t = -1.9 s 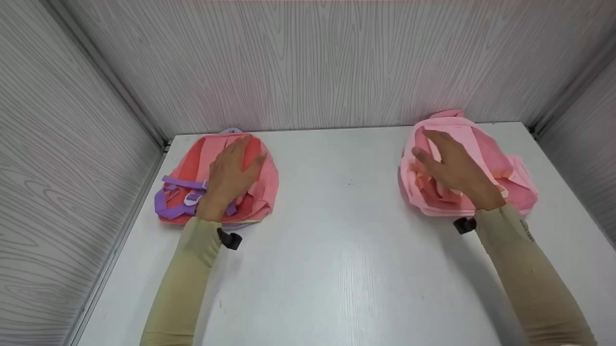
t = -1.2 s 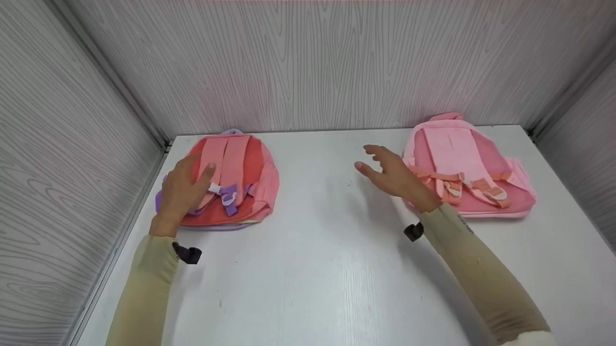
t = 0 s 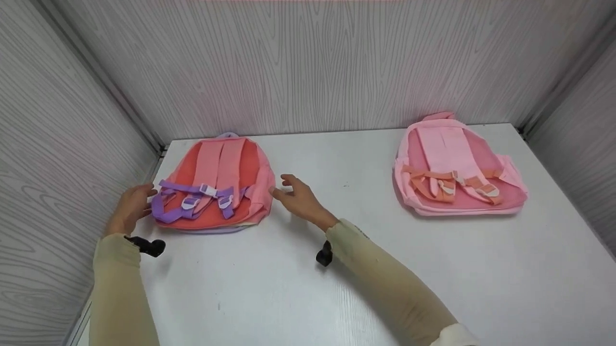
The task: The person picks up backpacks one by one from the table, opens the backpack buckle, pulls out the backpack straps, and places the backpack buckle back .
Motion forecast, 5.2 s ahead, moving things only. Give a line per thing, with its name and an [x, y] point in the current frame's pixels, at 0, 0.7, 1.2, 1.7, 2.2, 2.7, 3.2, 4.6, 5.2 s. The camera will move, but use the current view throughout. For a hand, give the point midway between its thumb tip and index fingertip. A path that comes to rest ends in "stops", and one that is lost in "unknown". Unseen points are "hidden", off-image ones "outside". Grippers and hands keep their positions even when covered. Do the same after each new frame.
coral backpack with purple straps: [217, 185] [217, 185] [219, 185] [227, 188] [239, 191] [251, 196] [267, 199] [305, 210] [321, 212]
left hand: [148, 179] [156, 187] [160, 189] [169, 194] [183, 200] [195, 205] [212, 211] [251, 222] [268, 225]
right hand: [273, 178] [259, 185] [261, 186] [269, 188] [282, 192] [292, 198] [310, 202] [351, 218] [368, 222]

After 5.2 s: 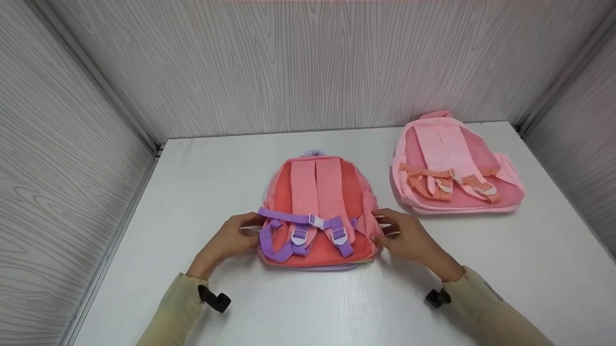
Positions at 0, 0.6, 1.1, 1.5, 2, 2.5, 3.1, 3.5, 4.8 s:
coral backpack with purple straps: [319, 211] [333, 213] [339, 212] stops
left hand: [265, 224] [279, 225] [278, 220] [293, 211] [323, 216] [331, 217] stops
right hand: [365, 220] [382, 222] [390, 215] [363, 212] [342, 215] [334, 220] [333, 222] [334, 219] [334, 212]

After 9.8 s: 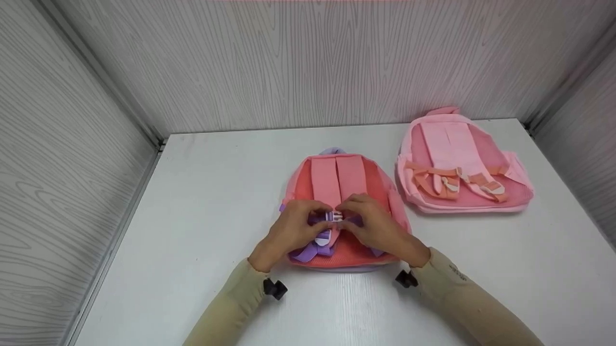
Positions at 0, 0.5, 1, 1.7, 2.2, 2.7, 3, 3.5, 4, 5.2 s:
left hand: [331, 216] [332, 215] [331, 216] [324, 214] [322, 214] stops

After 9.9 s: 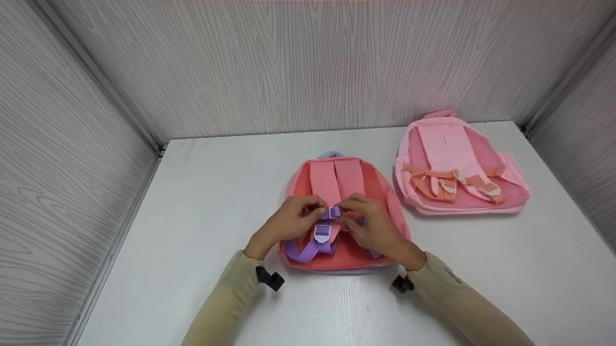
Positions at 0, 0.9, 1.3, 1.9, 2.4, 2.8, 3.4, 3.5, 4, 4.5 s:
left hand: [323, 208] [320, 207] [316, 208] [320, 207] [325, 207] [321, 207] [310, 211] [310, 210] [316, 208] [321, 207]

